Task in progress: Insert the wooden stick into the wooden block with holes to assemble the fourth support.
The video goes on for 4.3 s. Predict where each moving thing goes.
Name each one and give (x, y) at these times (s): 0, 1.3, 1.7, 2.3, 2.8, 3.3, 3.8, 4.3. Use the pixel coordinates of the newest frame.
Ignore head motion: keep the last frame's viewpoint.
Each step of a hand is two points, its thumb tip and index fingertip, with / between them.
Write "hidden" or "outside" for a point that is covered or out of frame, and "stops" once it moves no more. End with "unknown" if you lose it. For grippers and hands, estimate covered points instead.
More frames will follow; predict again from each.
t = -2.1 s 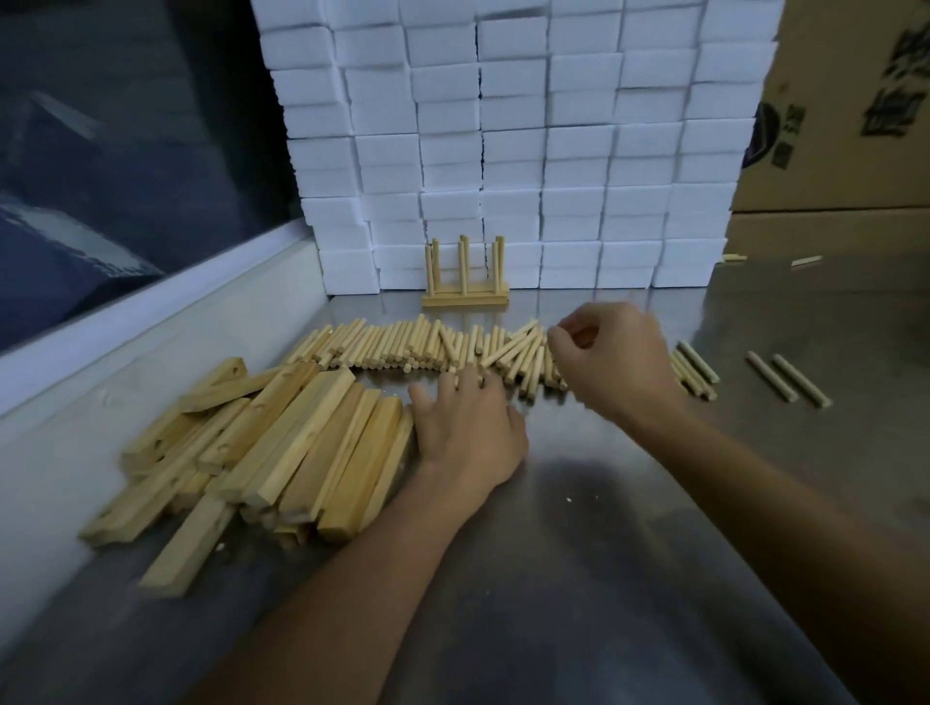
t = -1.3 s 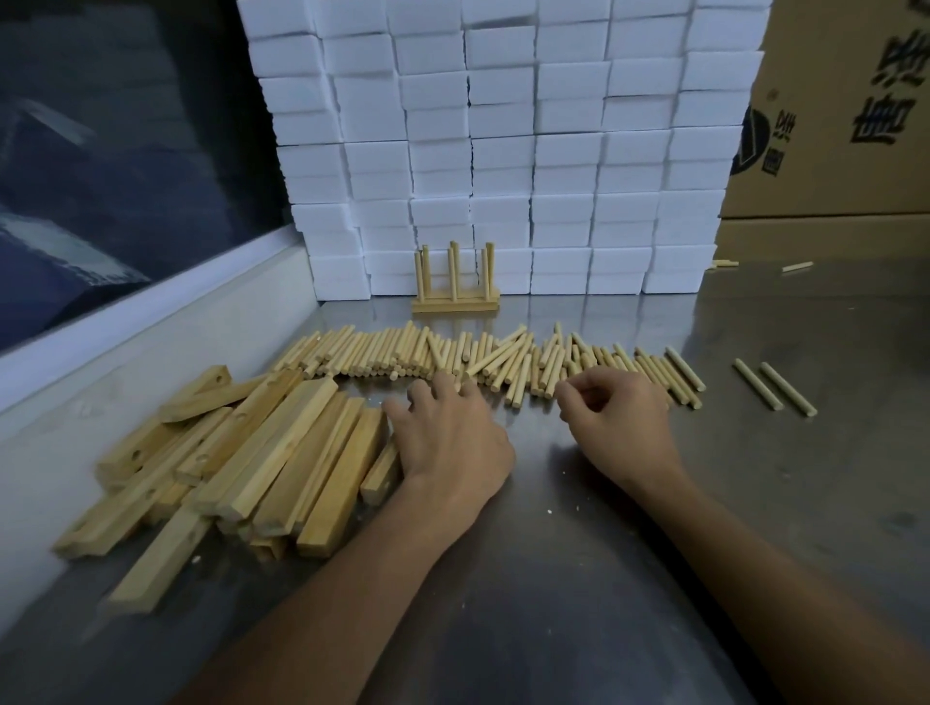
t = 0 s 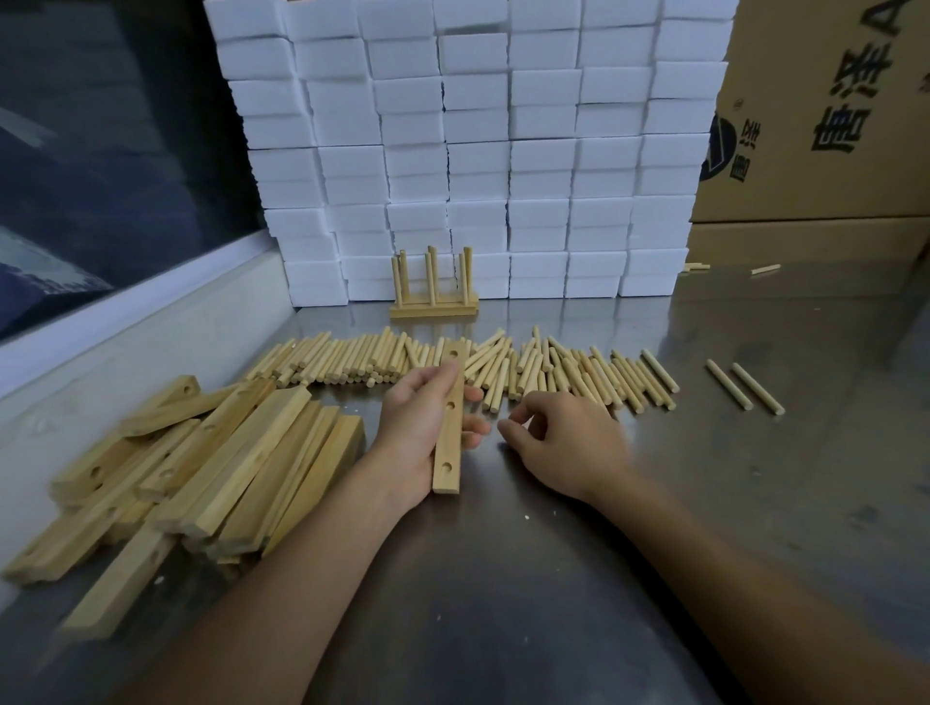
wooden block with three holes: (450, 416) (451, 404) (447, 417) (459, 422) (483, 394) (494, 394) stops
round wooden stick: hidden (541, 369) (509, 378) (525, 378) (547, 384) (547, 388) (531, 385) (532, 378)
left hand: (455, 362)/(462, 373) (457, 375)/(468, 375) (481, 371)/(479, 382) (470, 351)/(492, 378) (507, 374)/(511, 398) (506, 392)/(508, 404) (507, 402)/(510, 409) (510, 401)/(506, 415)
right hand: (499, 417)/(511, 424) (565, 386)/(563, 385) (537, 384)/(522, 372) (516, 371)/(507, 362) (520, 366)/(524, 378) (527, 380)/(531, 381) (533, 384)/(523, 406) (538, 381)/(531, 393)

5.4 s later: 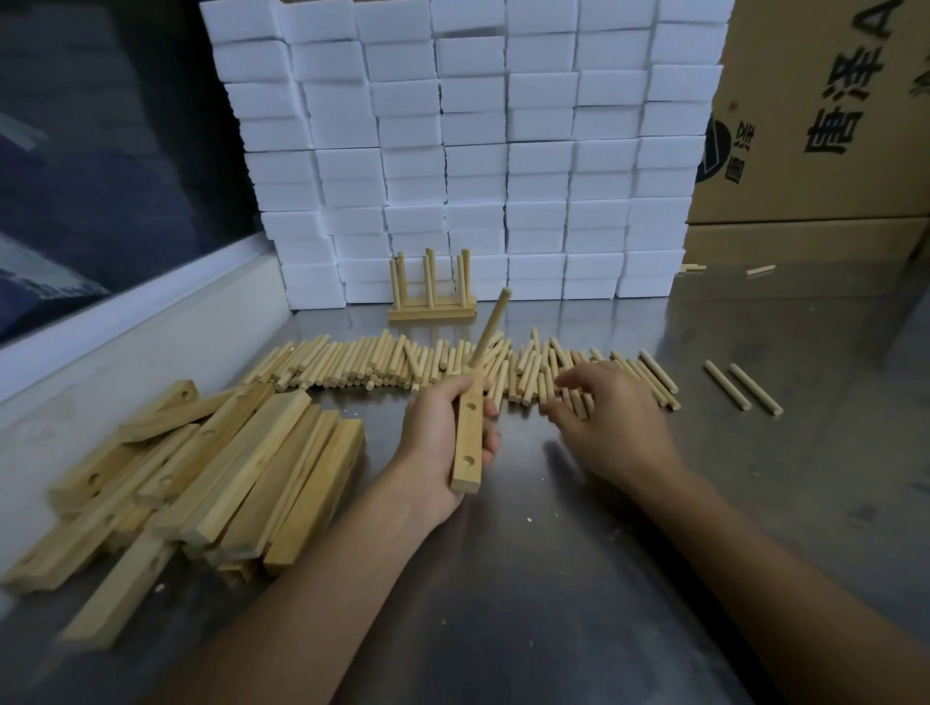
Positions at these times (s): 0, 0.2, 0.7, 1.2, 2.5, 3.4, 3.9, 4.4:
round wooden stick: (491, 327) (487, 330) (487, 331) (475, 330) (462, 334) (477, 332) (495, 341) (500, 341)
round wooden stick: hidden hidden hidden (530, 344) (523, 372) (509, 381) (500, 379) (501, 376)
left hand: (475, 380)/(499, 386) (469, 381)/(493, 388) (470, 382)/(494, 389) (484, 375)/(485, 386) (491, 393)/(490, 392) (469, 384)/(515, 386) (470, 392)/(500, 397) (472, 394)/(505, 392)
right hand: (546, 396)/(552, 376) (555, 404)/(567, 396) (572, 398)/(575, 400) (551, 373)/(535, 350) (565, 346)/(543, 348) (518, 366)/(510, 368) (496, 373)/(491, 375) (477, 399)/(478, 384)

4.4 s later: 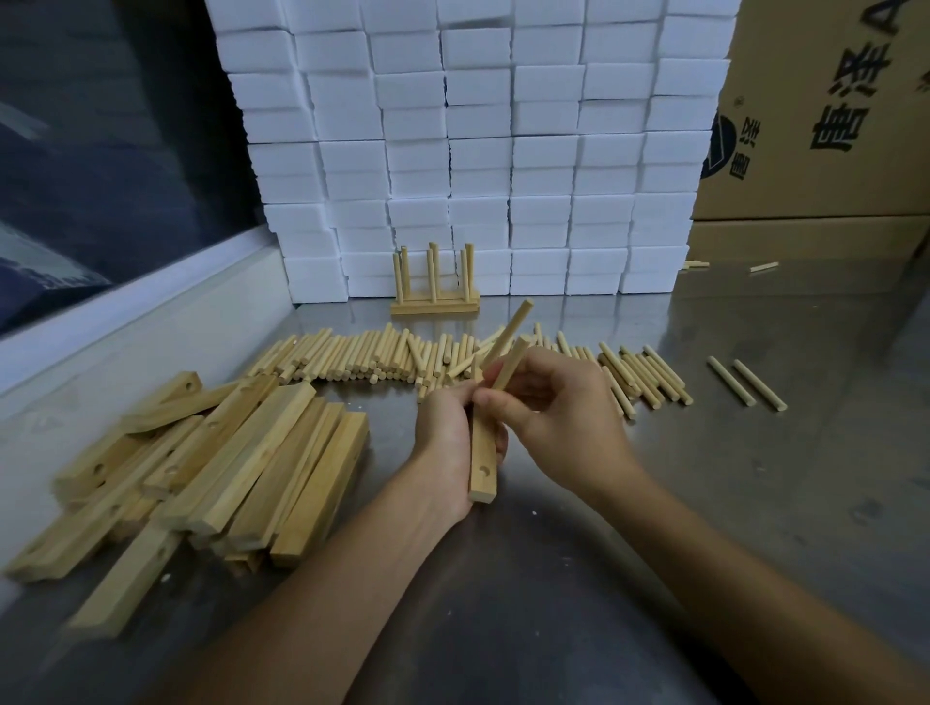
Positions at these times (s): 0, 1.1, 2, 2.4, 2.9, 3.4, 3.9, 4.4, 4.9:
wooden block with three holes: (484, 433) (468, 423) (467, 419) (463, 414) (479, 395) (456, 398) (461, 400) (461, 400) (456, 395)
round wooden stick: (506, 334) (478, 322) (480, 319) (465, 313) (498, 299) (462, 308) (475, 312) stops
round wooden stick: (507, 369) (473, 356) (476, 351) (463, 343) (494, 332) (463, 336) (477, 342) stops
round wooden stick: hidden hidden (576, 374) (508, 411) (502, 402) (479, 405) (512, 395) (502, 396) (494, 388)
left hand: (477, 387)/(510, 386) (466, 388)/(489, 391) (459, 373)/(490, 389) (456, 376)/(484, 381) (468, 369)/(504, 377) (444, 377)/(480, 378) (451, 384)/(480, 386) (448, 380)/(490, 382) (443, 382)/(486, 386)
right hand: (483, 392)/(484, 378) (562, 375)/(561, 371) (544, 356)/(540, 373) (472, 411)/(484, 453) (482, 416)/(490, 446) (491, 403)/(486, 404) (492, 405)/(484, 403) (471, 407)/(476, 414) (461, 398)/(467, 409)

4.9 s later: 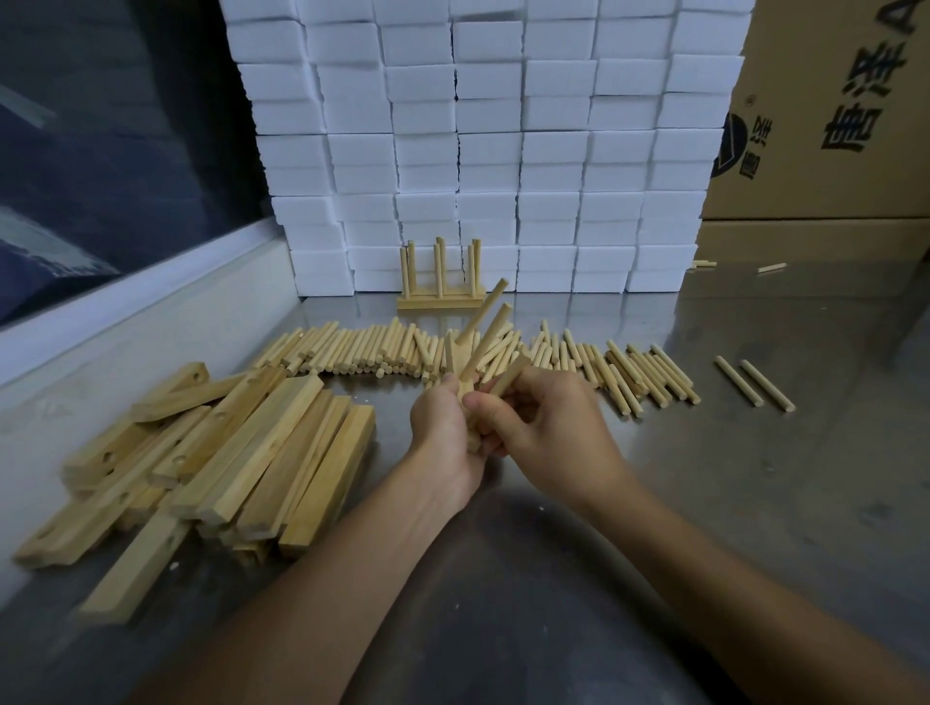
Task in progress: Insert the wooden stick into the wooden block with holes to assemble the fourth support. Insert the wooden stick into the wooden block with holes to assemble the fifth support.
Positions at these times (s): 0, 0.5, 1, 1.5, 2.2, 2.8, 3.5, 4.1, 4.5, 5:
wooden block with three holes: (464, 390) (466, 385) (480, 383) (497, 365) (451, 310) (435, 307) (445, 308) stops
wooden block with three holes: (330, 475) (330, 475) (330, 475) (330, 475) (330, 475) (330, 475) (330, 475) (330, 475) (330, 475) (411, 453)
round wooden stick: (482, 311) (482, 312) (461, 302) (473, 299) (413, 271) stops
round wooden stick: (485, 342) (485, 341) (502, 329) (525, 320) (450, 275) stops
round wooden stick: (504, 382) (505, 374) (555, 360) (583, 344) (491, 273) (470, 272) stops
left hand: (451, 376)/(494, 381) (452, 378)/(497, 396) (467, 360)/(492, 365) (478, 369)/(479, 368) (482, 385)/(478, 383) (480, 384)/(476, 379) (477, 393)/(475, 393) (456, 408)/(429, 390) (438, 406)/(438, 383) (441, 406)/(457, 378)
right hand: (470, 392)/(476, 404) (467, 395)/(483, 426) (531, 363)/(527, 389) (543, 380)/(546, 380) (483, 304)/(489, 306) (468, 301)/(485, 303) (522, 302)/(521, 311) (588, 366)/(584, 378) (584, 370)/(579, 379) (582, 370)/(579, 382)

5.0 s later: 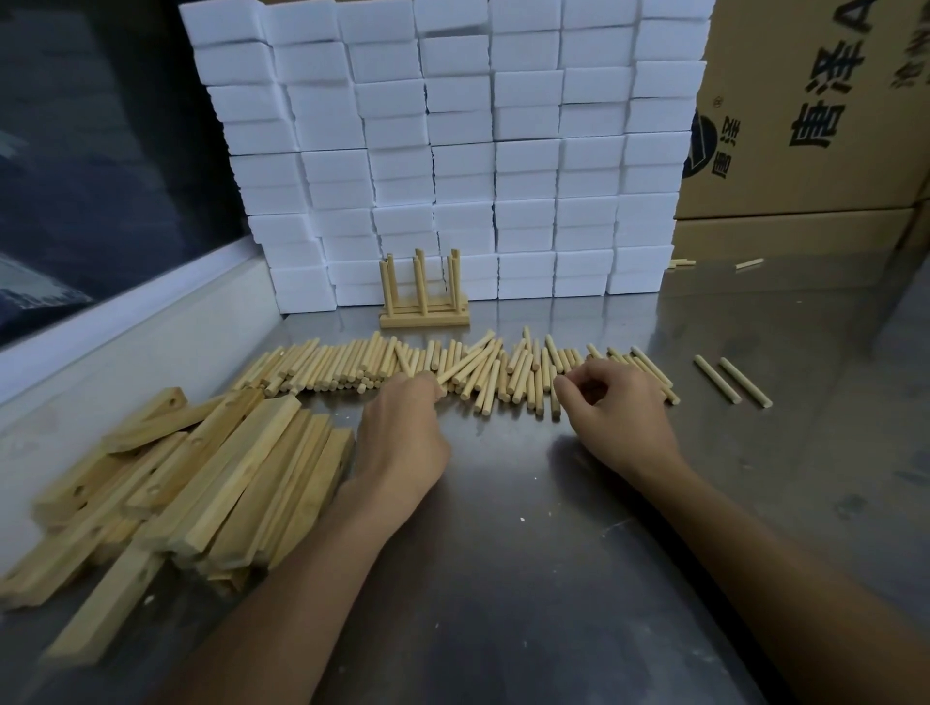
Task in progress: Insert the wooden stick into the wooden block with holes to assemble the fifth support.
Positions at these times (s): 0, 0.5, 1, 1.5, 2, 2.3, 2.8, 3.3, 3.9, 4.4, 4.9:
wooden block with three holes: (389, 471) (464, 445) (483, 425) (453, 417) (463, 419) (462, 419) (436, 418) (457, 418) (446, 424) (469, 424) (478, 409)
round wooden stick: hidden hidden hidden hidden hidden hidden (498, 380) (519, 404) (515, 375) (545, 352) (537, 373)
left hand: (422, 420)/(437, 390) (474, 384)/(470, 367) (491, 388)/(506, 386) (464, 412)/(473, 378) (474, 407)/(481, 375) (474, 408)/(481, 375) (469, 378)/(468, 381) (495, 397)/(491, 393) (480, 395)/(482, 397) (490, 385)/(505, 376) (499, 394)/(522, 359)
right hand: (560, 377)/(558, 389) (473, 414)/(483, 365) (494, 397)/(501, 367) (557, 388)/(560, 376) (532, 399)/(544, 405) (543, 404)/(548, 409) (536, 391)/(524, 386) (496, 403)/(499, 398) (550, 354)/(536, 347) (550, 350)/(527, 347) (524, 368)/(517, 359)

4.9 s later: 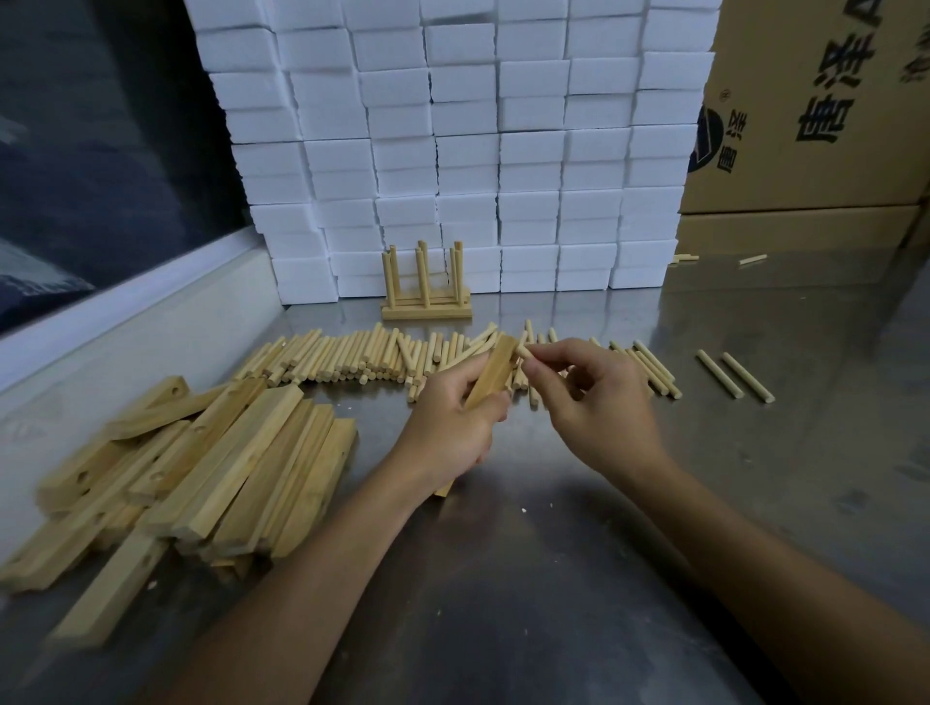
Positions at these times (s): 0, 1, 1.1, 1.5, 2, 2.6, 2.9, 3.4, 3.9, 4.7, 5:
wooden block with three holes: (481, 400) (489, 397) (491, 396) (498, 403) (472, 426) (451, 420) (451, 415) (467, 405) (475, 397) (488, 393) (499, 395)
round wooden stick: (541, 365) (542, 380) (544, 381) (534, 386) (526, 355) (452, 334) (461, 325) (477, 310) (478, 307) (510, 311) (539, 322)
round wooden stick: hidden hidden hidden hidden hidden (570, 390) (579, 383) (578, 352) (572, 349) (535, 368) (539, 364)
left hand: (502, 386)/(526, 351) (508, 396)/(534, 380) (505, 397)/(531, 381) (507, 403)/(527, 374) (491, 387)/(503, 393) (451, 376)/(472, 385) (453, 391)/(472, 384) (470, 370)/(485, 371) (481, 384)/(500, 386) (493, 395)/(514, 387) (505, 397)/(524, 388)
right hand: (528, 360)/(521, 351) (529, 379)/(524, 375) (534, 379)/(529, 378) (537, 384)/(520, 404) (584, 320)/(536, 347) (570, 392)/(577, 394) (580, 380)/(592, 400) (582, 366)/(576, 319) (579, 344)/(565, 340) (526, 365)/(521, 369) (516, 361)/(520, 376)

